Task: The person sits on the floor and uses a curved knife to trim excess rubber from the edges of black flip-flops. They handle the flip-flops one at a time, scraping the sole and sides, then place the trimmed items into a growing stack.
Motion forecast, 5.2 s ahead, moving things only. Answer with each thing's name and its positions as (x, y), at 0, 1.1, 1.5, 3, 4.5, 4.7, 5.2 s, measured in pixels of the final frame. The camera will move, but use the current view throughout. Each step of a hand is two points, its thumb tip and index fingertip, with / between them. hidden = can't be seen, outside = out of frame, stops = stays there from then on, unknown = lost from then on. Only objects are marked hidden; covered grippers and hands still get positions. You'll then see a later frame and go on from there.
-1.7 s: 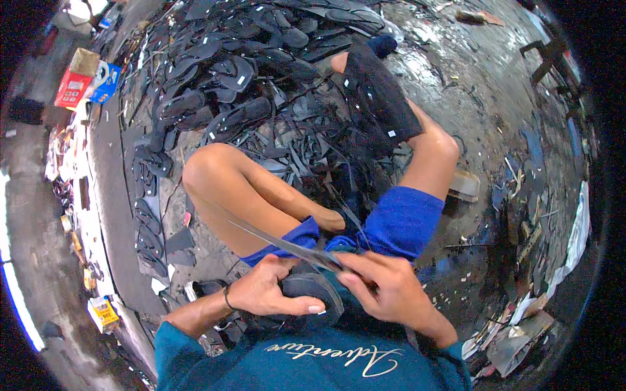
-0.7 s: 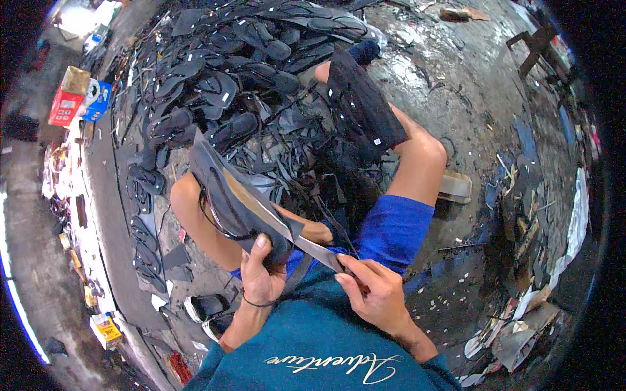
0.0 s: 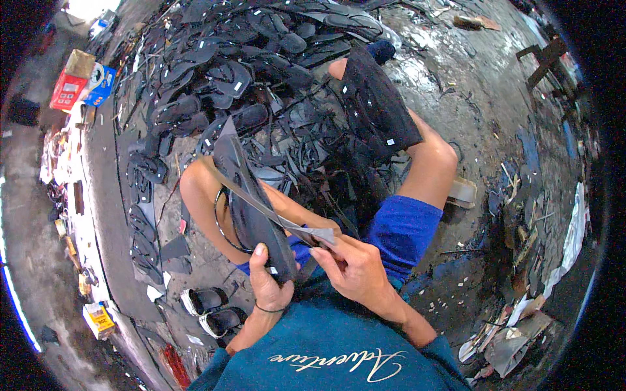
curved knife: (279, 220) (278, 130) (303, 253) (341, 224) (455, 236) (464, 210) (463, 196)
black flip-flop: (249, 210) (275, 236) (256, 268) (258, 186) (194, 96) stops
black flip-flop: (360, 122) (360, 122) (360, 122) (360, 122) (360, 122) (360, 122) (335, 120)
left hand: (258, 243)/(277, 238) (254, 204)/(255, 187) (223, 213)/(233, 201) (260, 174)/(287, 166) (354, 129)/(356, 132) (357, 119)/(350, 124) (343, 141)/(315, 142)
right hand: (322, 258)/(325, 240) (314, 201)/(316, 183) (344, 274)/(347, 256) (369, 269)/(374, 253) (445, 254)/(439, 255) (459, 225)/(467, 218) (446, 223)/(457, 210)

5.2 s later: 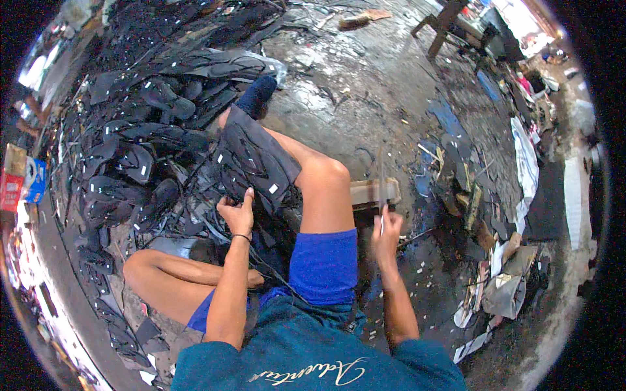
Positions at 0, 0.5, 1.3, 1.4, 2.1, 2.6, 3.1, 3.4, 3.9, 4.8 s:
curved knife: (381, 194) (389, 191) (263, 203) (262, 201) (246, 171) (252, 177) (193, 145) (243, 108) (311, 104) (219, 233)
black flip-flop: (233, 174) (230, 176) (215, 154) (215, 154) (225, 164) (227, 164) (173, 202) (220, 213) (214, 231) (153, 256)
black flip-flop: (260, 154) (258, 149) (256, 141) (256, 141) (264, 147) (267, 146) (259, 160) stops
left hand: (246, 190)/(223, 199) (238, 182)/(238, 187) (225, 155)/(233, 163) (225, 156)/(233, 163) (238, 166)/(245, 173) (240, 167)/(250, 171) (198, 230)/(193, 221) (218, 262)/(212, 261) (242, 270)/(228, 245) (163, 266)/(186, 264)
right hand: (374, 224)/(381, 209) (381, 214)/(388, 200) (280, 250)/(284, 240) (276, 246)/(283, 236) (259, 207)/(269, 207) (249, 185)/(252, 179) (198, 161)/(196, 169) (212, 171)/(218, 158) (271, 156)/(259, 155) (251, 272)/(246, 252)

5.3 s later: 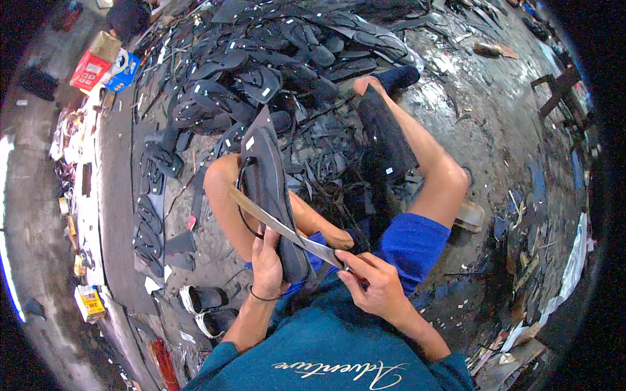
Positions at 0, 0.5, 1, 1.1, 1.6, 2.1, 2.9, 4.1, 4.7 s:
curved knife: (303, 242) (266, 159) (332, 151) (316, 216) (309, 220) (367, 132) (346, 299) (423, 165) (358, 247)
black flip-flop: (272, 195) (264, 198) (279, 237) (265, 244) (289, 250) (326, 244) (291, 300) (269, 112) (293, 187)
left hand: (266, 220)/(282, 220) (260, 219)/(290, 229) (244, 189)/(252, 175) (215, 184)/(234, 175) (261, 197)/(259, 179) (334, 215)/(325, 183) (303, 298)/(304, 257) (261, 185)/(259, 161) (311, 212)/(321, 209)
right hand: (342, 276)/(340, 253) (314, 193)/(312, 165) (350, 230)/(354, 205) (357, 262)/(361, 241) (352, 263)/(355, 242) (363, 205)/(360, 194) (393, 326)/(396, 308) (425, 229)/(419, 209) (383, 292)/(391, 275)

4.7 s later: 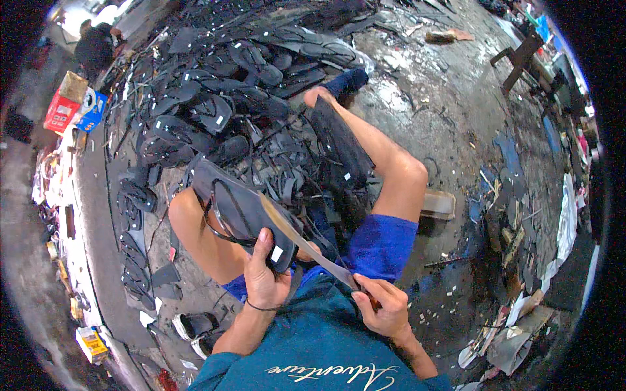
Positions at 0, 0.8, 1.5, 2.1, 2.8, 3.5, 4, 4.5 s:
curved knife: (318, 256) (257, 158) (277, 293) (252, 165) (279, 274) (298, 142) (322, 216) (308, 243)
black flip-flop: (243, 210) (263, 271) (265, 294) (255, 282) (256, 306) (210, 243) (245, 207) (247, 218)
left hand: (262, 230)/(272, 226) (232, 229)/(245, 218) (210, 229)/(236, 241) (190, 222)/(225, 231) (245, 273)/(254, 268) (176, 229)/(178, 206) (263, 201)/(272, 194) (259, 226)/(272, 218)
right hand: (351, 295)/(355, 277) (286, 229)/(288, 200) (327, 315)/(326, 295) (293, 225)/(295, 207) (341, 293)/(340, 272) (354, 233)/(330, 205) (353, 264)/(358, 250) (343, 280)/(349, 264)

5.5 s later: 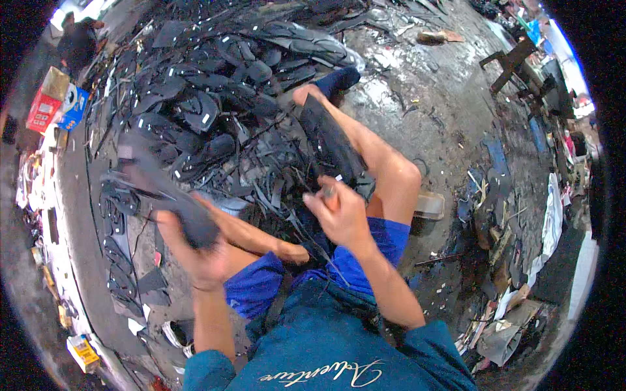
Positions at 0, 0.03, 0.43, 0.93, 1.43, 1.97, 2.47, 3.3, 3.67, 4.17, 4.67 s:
curved knife: (321, 176) (323, 163) (312, 121) (281, 197) (415, 198) (457, 230) (331, 266) (263, 262) (239, 229) (229, 148) (266, 201)
black flip-flop: (168, 195) (138, 180) (162, 135) stops
black flip-flop: (331, 142) (331, 142) (299, 153) (291, 248) (328, 232) (274, 187) (258, 216) (242, 247) (237, 245) (243, 256) (220, 281)
left hand: (164, 228)/(185, 194) (135, 216)/(159, 172) (233, 185)/(233, 174) (274, 222)/(276, 218) (330, 280)/(304, 242) (281, 219)/(284, 213) (255, 229)/(270, 224) (239, 275)/(246, 268) (233, 267)/(253, 265) (251, 285)/(251, 272) (182, 218)/(201, 211)
right hand: (314, 199)/(320, 184) (320, 183)/(329, 167) (324, 167)/(332, 166) (298, 245)/(308, 227) (410, 214)/(404, 217) (446, 253)/(447, 239) (364, 304)/(368, 287) (318, 295)/(315, 280) (284, 255)/(280, 243) (238, 176)/(247, 187) (312, 243)/(311, 222)

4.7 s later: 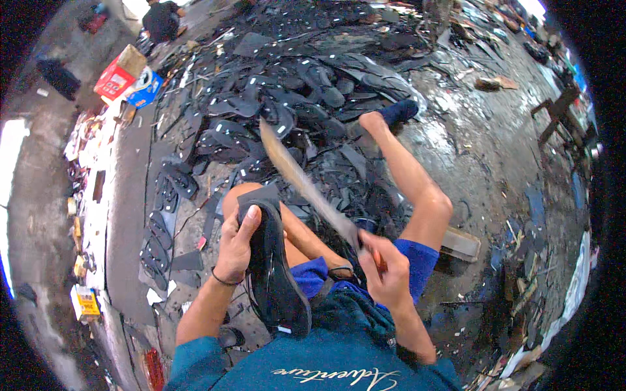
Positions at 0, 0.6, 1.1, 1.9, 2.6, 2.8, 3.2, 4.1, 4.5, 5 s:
curved knife: (328, 210) (322, 263) (294, 220) (353, 270) (325, 282) (310, 268) (311, 218) (308, 272) (336, 203) (335, 315)
black flip-flop: (274, 264) (284, 292) (290, 266) (298, 223) (284, 237) (279, 236) (282, 244) (289, 287) (270, 263) (289, 314)
left hand: (255, 206)/(270, 206) (283, 252)/(287, 244) (321, 253)/(319, 232) (301, 223)/(316, 215) (284, 255)/(303, 255) (283, 257)/(299, 254) (294, 266)/(306, 266) (264, 239)/(267, 230) (276, 239)/(274, 222) (300, 304)/(298, 290)
right hand: (358, 253)/(361, 235) (367, 290)/(372, 271) (352, 243)/(335, 211) (378, 306)/(388, 290) (359, 320)/(364, 304) (343, 298)/(347, 283) (333, 257)/(333, 246) (349, 303)/(351, 284) (364, 262)/(366, 244) (383, 336)/(385, 318)

